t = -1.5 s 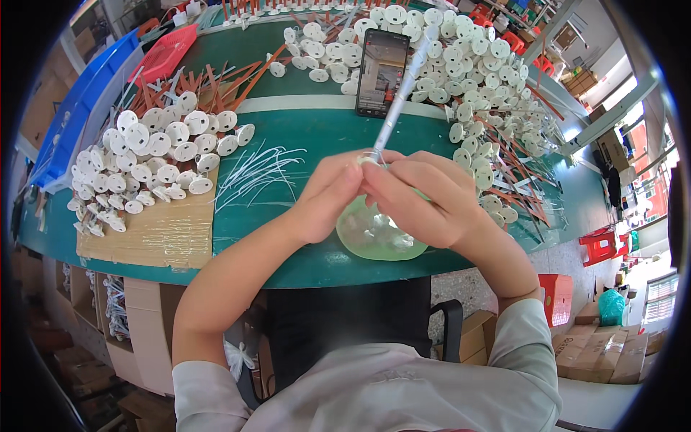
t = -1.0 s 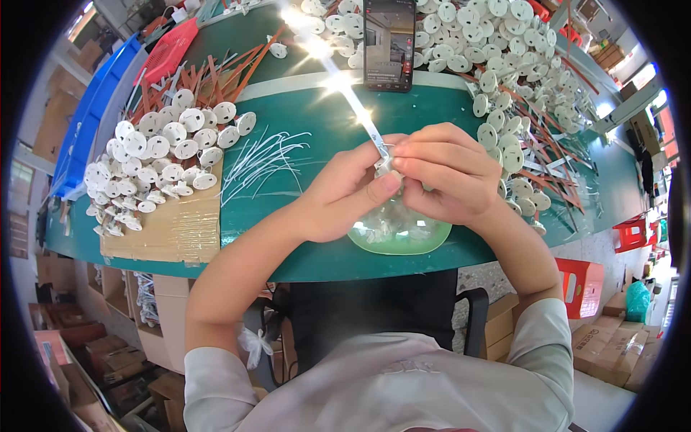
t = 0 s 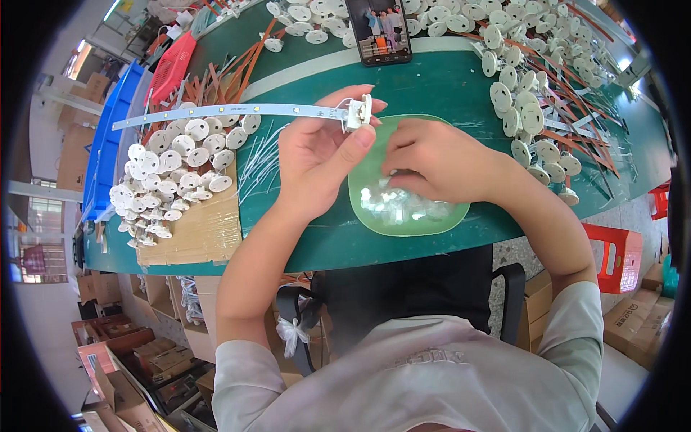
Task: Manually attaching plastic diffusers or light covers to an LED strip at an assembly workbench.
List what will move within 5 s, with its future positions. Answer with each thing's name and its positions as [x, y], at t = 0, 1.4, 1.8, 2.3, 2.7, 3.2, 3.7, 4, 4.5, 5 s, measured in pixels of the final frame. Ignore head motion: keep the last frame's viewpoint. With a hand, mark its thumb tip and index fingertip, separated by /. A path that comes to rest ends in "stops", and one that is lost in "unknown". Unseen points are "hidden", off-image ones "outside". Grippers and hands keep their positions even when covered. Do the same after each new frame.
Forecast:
LED strip with round white base: [254, 109] [265, 148] [258, 151] [277, 135] [280, 137] [243, 35] [254, 79] stops
LED strip with round white base: hidden hidden hidden hidden hidden hidden hidden hidden outside [316, 30]
left hand: [371, 135]/[367, 88] [378, 153]/[361, 91] [382, 160]/[368, 97] [379, 170]/[376, 98] [379, 161]/[372, 99] [301, 86]/[282, 68] [305, 105]/[284, 107] [319, 105]/[298, 100] [348, 103]/[343, 93] [329, 116]/[385, 80]
right hand: [397, 180]/[392, 166] [401, 136]/[398, 131] [396, 143]/[394, 134] [397, 147]/[395, 137] [400, 138]/[398, 132] [411, 107]/[410, 94] [494, 42]/[503, 27] [475, 44]/[477, 26] [422, 14]/outside [380, 130]/[366, 109]

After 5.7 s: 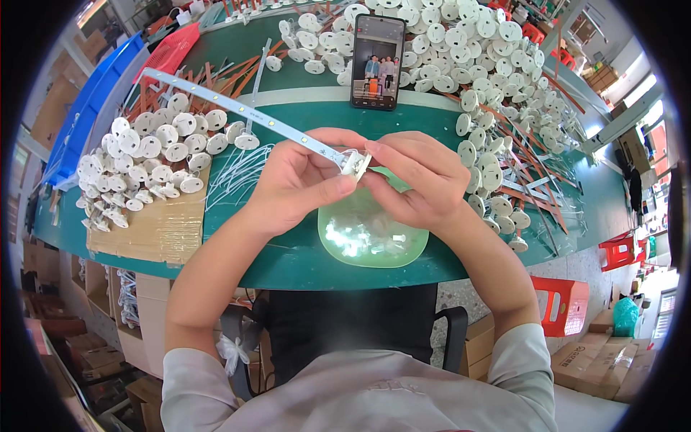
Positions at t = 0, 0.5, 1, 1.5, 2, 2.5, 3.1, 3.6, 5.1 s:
LED strip with round white base: [259, 117] [267, 108] [245, 117] [216, 145] [222, 135] [216, 135] [230, 134] [234, 129] [210, 160]
small clear plastic piece: hidden hidden hidden hidden [349, 209] [368, 164] hidden hidden hidden
left hand: [350, 182]/[360, 138] [344, 176]/[357, 148] [351, 179]/[355, 140] [353, 163]/[346, 125] [352, 178]/[352, 138] [355, 172]/[349, 136] [364, 203]/[365, 169] [363, 203]/[362, 171] [357, 196]/[358, 159]
right hand: [368, 171]/[371, 145] [369, 163]/[365, 149] [367, 159]/[364, 145] [364, 221]/[357, 213] [360, 212]/[355, 207] [375, 168]/[376, 163] [379, 153]/[375, 141] [371, 164]/[359, 149] [371, 154]/[373, 146]

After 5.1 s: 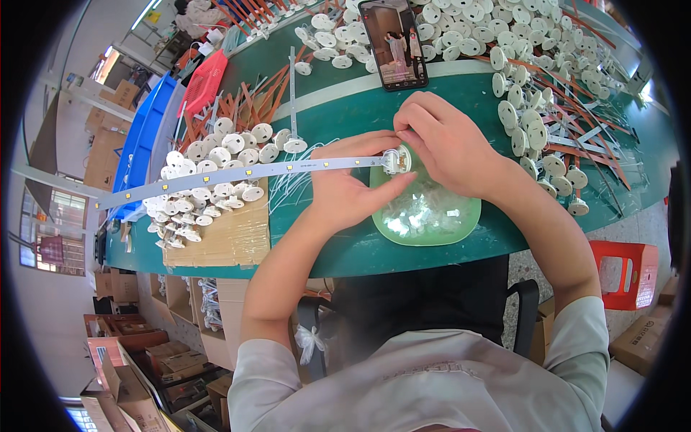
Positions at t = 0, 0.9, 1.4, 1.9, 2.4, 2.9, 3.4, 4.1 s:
LED strip with round white base: [259, 171] [270, 165] [280, 161] [286, 160] [293, 156] [293, 117] [302, 128] [282, 79]
small clear plastic piece: hidden [402, 150] [391, 157] [387, 158] [389, 157] hidden hidden hidden
left hand: [404, 179]/[397, 143] [380, 161]/[361, 108] [371, 175]/[356, 116] [380, 173]/[368, 118] [386, 174]/[373, 120] [392, 164]/[380, 110] [377, 162]/[380, 120] [332, 106]/[294, 78]
right hand: [409, 135]/[407, 127] [413, 135]/[412, 131] [402, 153]/[402, 150] [399, 154]/[396, 151] [398, 154]/[395, 151] [401, 154]/[394, 147] [400, 152]/[394, 147] [398, 145]/[416, 131]

